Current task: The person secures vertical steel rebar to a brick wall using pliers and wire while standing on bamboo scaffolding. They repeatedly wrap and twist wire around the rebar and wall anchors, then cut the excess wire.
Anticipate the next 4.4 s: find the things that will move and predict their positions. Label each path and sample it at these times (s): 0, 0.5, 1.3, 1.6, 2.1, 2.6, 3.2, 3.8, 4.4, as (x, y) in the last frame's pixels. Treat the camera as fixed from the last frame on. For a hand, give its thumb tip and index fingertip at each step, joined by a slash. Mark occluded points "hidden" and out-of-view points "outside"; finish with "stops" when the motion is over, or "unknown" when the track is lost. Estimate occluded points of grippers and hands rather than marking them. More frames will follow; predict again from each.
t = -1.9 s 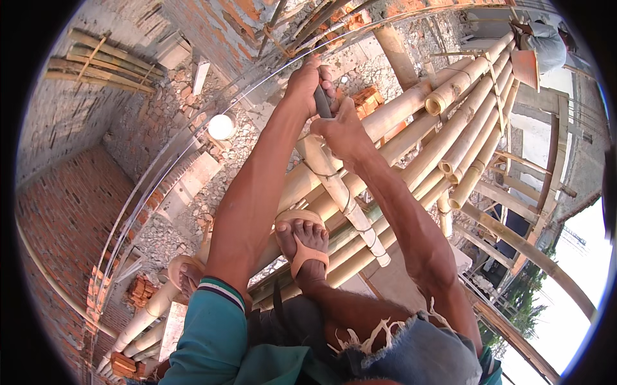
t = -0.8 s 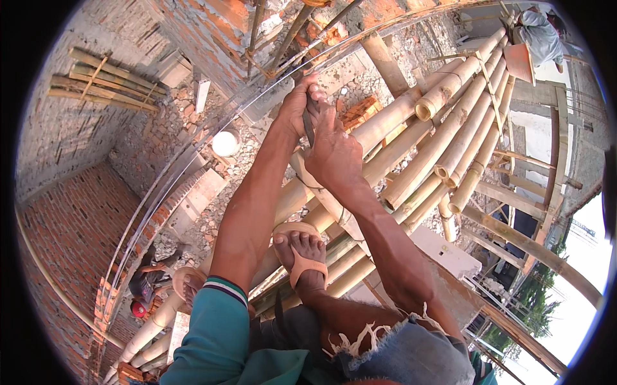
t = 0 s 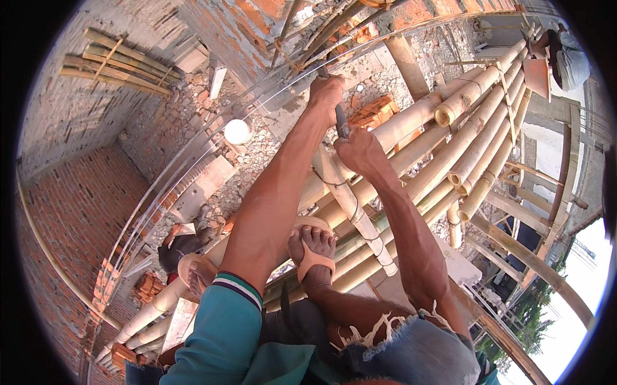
metal pliers with orange-marked handles: (336, 106) (356, 108) (341, 107) (343, 107) (336, 107) (337, 104) (341, 107) (340, 104) (337, 102)
left hand: (346, 75)/(342, 80) (350, 66)/(358, 78) (345, 63)/(344, 76) (344, 73)/(344, 85) (335, 62)/(339, 76) (351, 70)/(344, 80) (342, 65)/(340, 75) (338, 69)/(339, 77) (312, 79)/(336, 87)
right hand: (342, 141)/(351, 144) (342, 138)/(359, 132) (341, 122)/(338, 125) (335, 129)/(343, 133) (333, 136)/(349, 117) (334, 138)/(355, 139) (327, 136)/(357, 124) (341, 135)/(365, 129) (334, 135)/(351, 127)

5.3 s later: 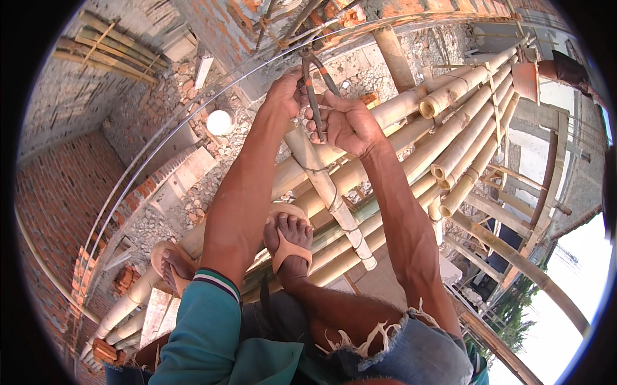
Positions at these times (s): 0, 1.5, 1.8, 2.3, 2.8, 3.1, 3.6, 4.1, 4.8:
metal pliers with orange-marked handles: (316, 85) (350, 189) (347, 189) (344, 189) (344, 189) (344, 190) hidden hidden hidden
short piece of thin tie wire: hidden hidden hidden hidden hidden hidden (261, 103) (273, 137) (272, 154)
left hand: (300, 65)/(308, 70) (230, 70)/(216, 69) (226, 70)/(213, 72) (222, 74)/(213, 77) (226, 73)/(216, 73) (230, 73)/(218, 75) (256, 107)/(269, 111) (238, 122)/(258, 118) (235, 127)/(247, 131)
right hand: (327, 91)/(306, 97) (341, 218)/(364, 196) (339, 218)/(361, 197) (337, 218)/(360, 195) (337, 218)/(360, 195) (339, 214)/(361, 188) (290, 193)/(299, 157) (302, 149)/(303, 144) (304, 171)/(291, 181)

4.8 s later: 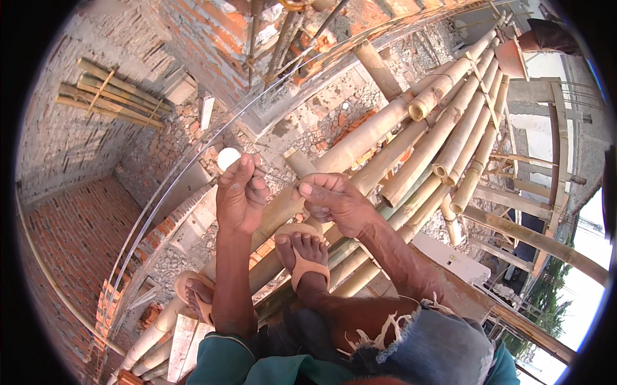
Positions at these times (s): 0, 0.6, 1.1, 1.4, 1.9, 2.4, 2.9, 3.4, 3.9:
short piece of thin tie wire: (276, 177) (278, 199) (314, 184) (311, 171) (290, 172) (281, 158) (298, 105) (299, 98) (273, 98)
left hand: (240, 158)/(251, 160) (237, 162)/(243, 170) (296, 186)/(298, 176) (292, 177)/(289, 175) (277, 157)/(280, 161) (268, 139)/(279, 145) (256, 99)/(252, 98) (253, 98)/(254, 96) (251, 95)/(251, 94)
right hand: (306, 188)/(297, 200) (297, 205)/(288, 216) (340, 185)/(334, 185) (329, 168)/(329, 170) (302, 187)/(302, 182) (293, 182)/(289, 174) (310, 119)/(305, 126) (307, 106)/(302, 115) (282, 96)/(282, 101)

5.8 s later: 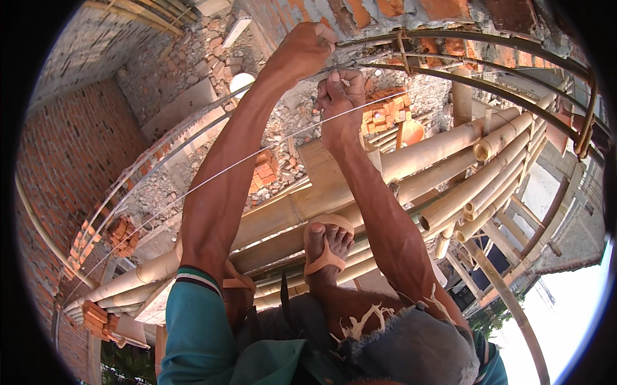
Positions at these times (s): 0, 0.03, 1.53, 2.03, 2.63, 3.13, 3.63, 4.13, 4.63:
short piece of thin tie wire: (335, 62) (336, 57) (335, 59) (348, 53) (343, 43) (337, 48) (319, 53) (322, 57) (331, 57)
left hand: (330, 48)/(332, 44) (330, 46)/(332, 42) (326, 39)/(330, 36) (331, 40)/(335, 38) (328, 43)/(327, 43) (325, 43)/(326, 51) (311, 31)/(313, 40) (323, 46)/(317, 50) (343, 46)/(324, 52)
right hand: (332, 73)/(332, 78) (336, 71)/(335, 75) (337, 71)/(336, 74) (344, 77)/(346, 77) (340, 83)/(353, 56) (343, 73)/(346, 53) (324, 75)/(323, 78) (312, 76)/(313, 64) (330, 70)/(335, 60)

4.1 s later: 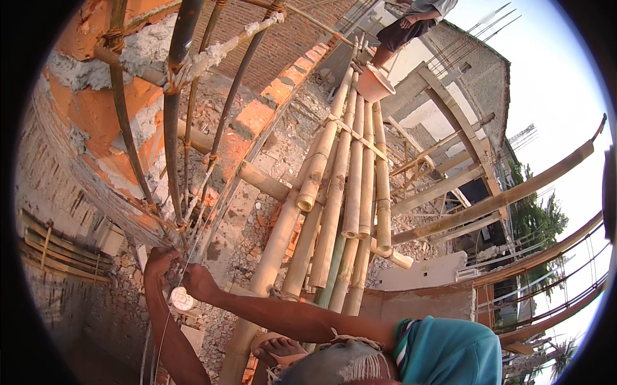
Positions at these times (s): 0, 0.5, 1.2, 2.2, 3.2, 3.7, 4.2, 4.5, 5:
right hand: (187, 275)/(182, 268) (189, 265)/(188, 256) (187, 266)/(189, 252) (189, 263)/(188, 257) (181, 264)/(180, 266) (178, 264)/(171, 262) (191, 270)/(193, 271) (190, 263)/(189, 264) (263, 191)/(269, 171)

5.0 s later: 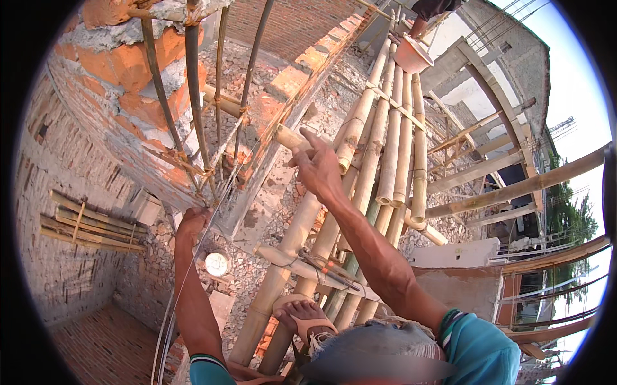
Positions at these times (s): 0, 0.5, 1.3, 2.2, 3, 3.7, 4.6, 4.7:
left hand: (212, 208)/(211, 216) (207, 205)/(205, 216) (202, 211)/(200, 214) (215, 206)/(212, 208) (214, 201)/(208, 200) (210, 202)/(200, 198) (279, 250)/(273, 224) (292, 256)/(290, 229)
right hand: (297, 151)/(303, 132) (286, 188)/(260, 174) (405, 80)/(398, 79) (239, 324)/(235, 309) (252, 349)/(226, 332) (251, 348)/(218, 331) (254, 354)/(221, 329) (255, 355)/(220, 333)

